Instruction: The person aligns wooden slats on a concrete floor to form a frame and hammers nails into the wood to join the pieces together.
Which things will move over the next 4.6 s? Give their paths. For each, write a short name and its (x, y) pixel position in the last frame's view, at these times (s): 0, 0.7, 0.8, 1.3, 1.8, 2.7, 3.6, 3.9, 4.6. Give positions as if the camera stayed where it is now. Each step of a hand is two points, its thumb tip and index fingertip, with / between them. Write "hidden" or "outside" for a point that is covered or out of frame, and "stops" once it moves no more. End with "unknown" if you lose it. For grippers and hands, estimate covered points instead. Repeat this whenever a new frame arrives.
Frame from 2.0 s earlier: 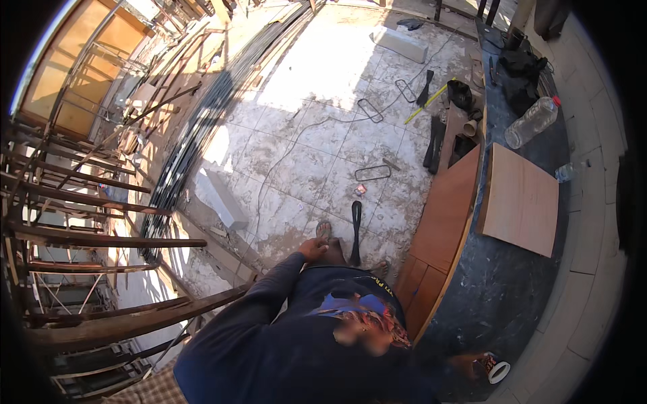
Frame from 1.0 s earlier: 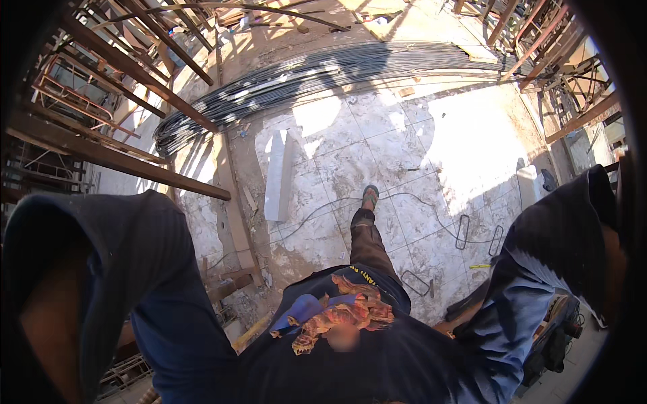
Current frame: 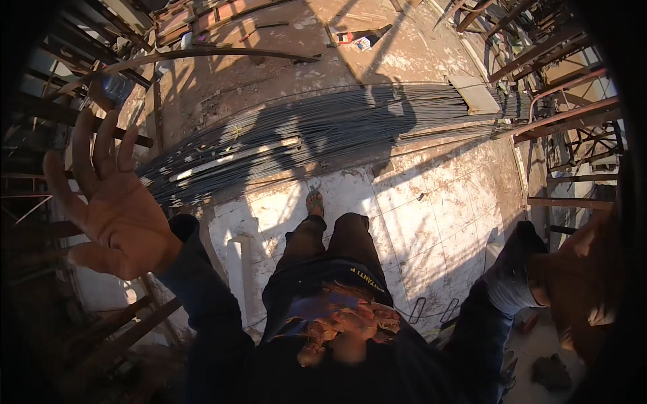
left hand: (89, 251)/(65, 169) (293, 138)/(291, 143) (319, 83)/(316, 91) (361, 47)/(353, 47) outside outside/(296, 3) outside (231, 30)/(229, 35) (246, 22)/(237, 24)

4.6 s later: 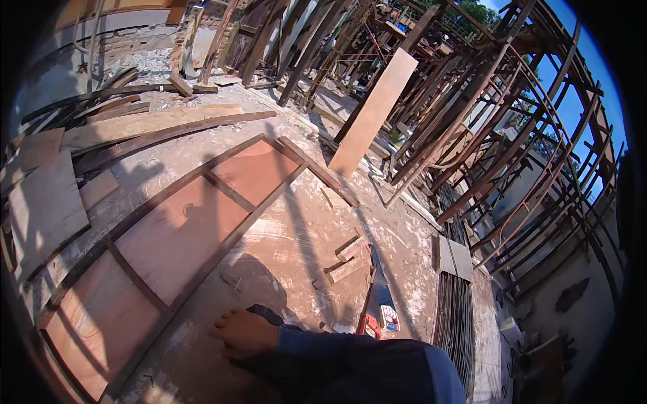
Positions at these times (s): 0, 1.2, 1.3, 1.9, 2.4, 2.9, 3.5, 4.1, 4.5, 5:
short wooden slat: (197, 281) (182, 294) (184, 295) (175, 309) (175, 307) (176, 305) (180, 310) (182, 320) stops
left hand: outside (154, 339)/(144, 321) (156, 339)/(148, 321) (147, 351)/(138, 337) (147, 351)/(138, 335) (142, 347)/(137, 334) (146, 350)/(141, 340) (152, 353)/(141, 338) (161, 355)/(140, 335) (157, 357)/(153, 332)
right hand: (226, 351)/(217, 333) (231, 366)/(216, 342) (243, 353)/(223, 333) (211, 276)/(199, 262) (210, 274)/(200, 260) (211, 269)/(201, 260) (213, 278)/(201, 263) (215, 282)/(202, 266) (213, 286)/(196, 268) (198, 307)/(182, 291)

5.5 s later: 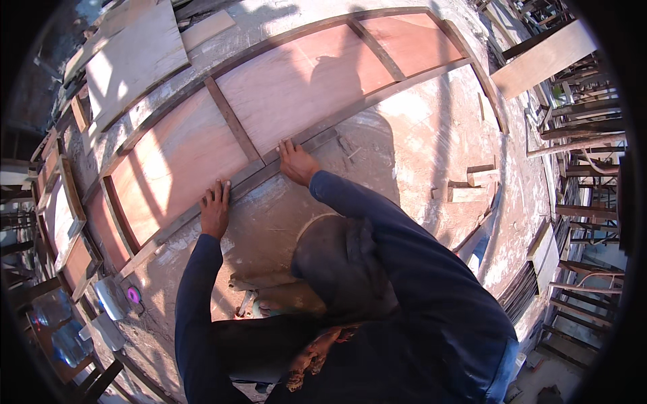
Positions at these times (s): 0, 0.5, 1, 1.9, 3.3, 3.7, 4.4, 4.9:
short wooden slat: (273, 168) (266, 174) (265, 174) (264, 173) (266, 173) (266, 173) (275, 174) (257, 174)

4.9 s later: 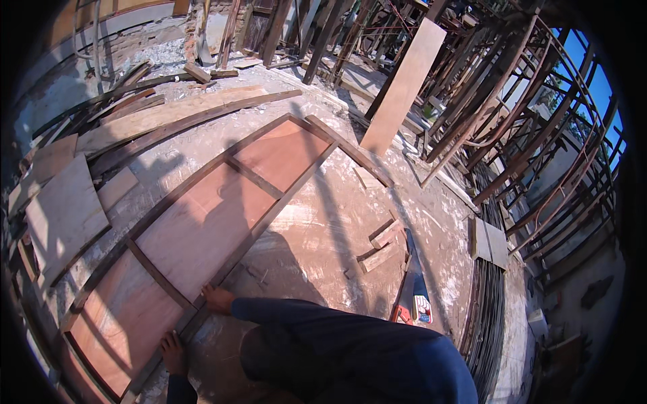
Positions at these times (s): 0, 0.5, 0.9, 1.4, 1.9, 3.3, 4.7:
left hand: (178, 345)/(171, 332) (178, 344)/(171, 331) (178, 344)/(173, 331) (182, 345)/(181, 332) (214, 336)/(197, 308) (191, 332)/(188, 314) (198, 339)/(192, 316)
right hand: (213, 306)/(210, 295) (212, 304)/(207, 292) (213, 300)/(207, 290) (215, 299)/(207, 288) (221, 303)/(207, 289) (218, 301)/(211, 289) (227, 299)/(207, 295)

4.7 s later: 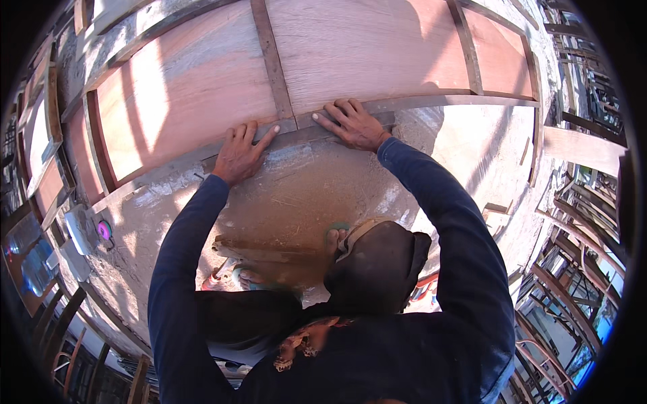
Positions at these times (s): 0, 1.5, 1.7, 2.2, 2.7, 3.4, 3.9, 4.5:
short wooden slat: (295, 138) (303, 138) (295, 140) (293, 140) (297, 140) (295, 138) (303, 131) (288, 127)
left hand: (262, 154)/(276, 127) (260, 148)/(275, 127) (261, 148)/(276, 127) (262, 142)/(264, 120) (270, 139)/(268, 119) (270, 140)/(270, 118) (292, 116)/(285, 104) (291, 114)/(288, 103)
right hand: (334, 134)/(316, 115) (328, 133)/(313, 117) (328, 132)/(313, 116) (333, 139)/(326, 107) (341, 119)/(331, 104) (343, 121)/(333, 104) (341, 121)/(339, 90) (336, 129)/(337, 96)

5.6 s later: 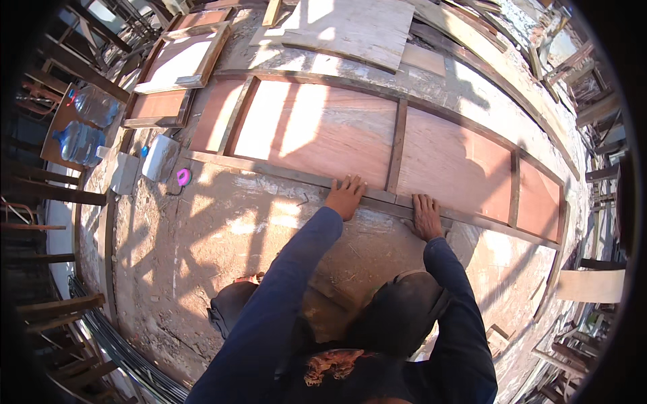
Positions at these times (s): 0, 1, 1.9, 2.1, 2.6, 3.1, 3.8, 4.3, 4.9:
short wooden slat: (384, 207) (395, 217) (395, 217) (395, 217) (395, 217) hidden hidden hidden hidden
left hand: (351, 208)/(362, 183) outside/(300, 386) outside/(298, 381) outside outside (421, 393)/(423, 368) outside outside outside
right hand: (403, 222)/(414, 194) outside outside outside outside outside outside outside outside

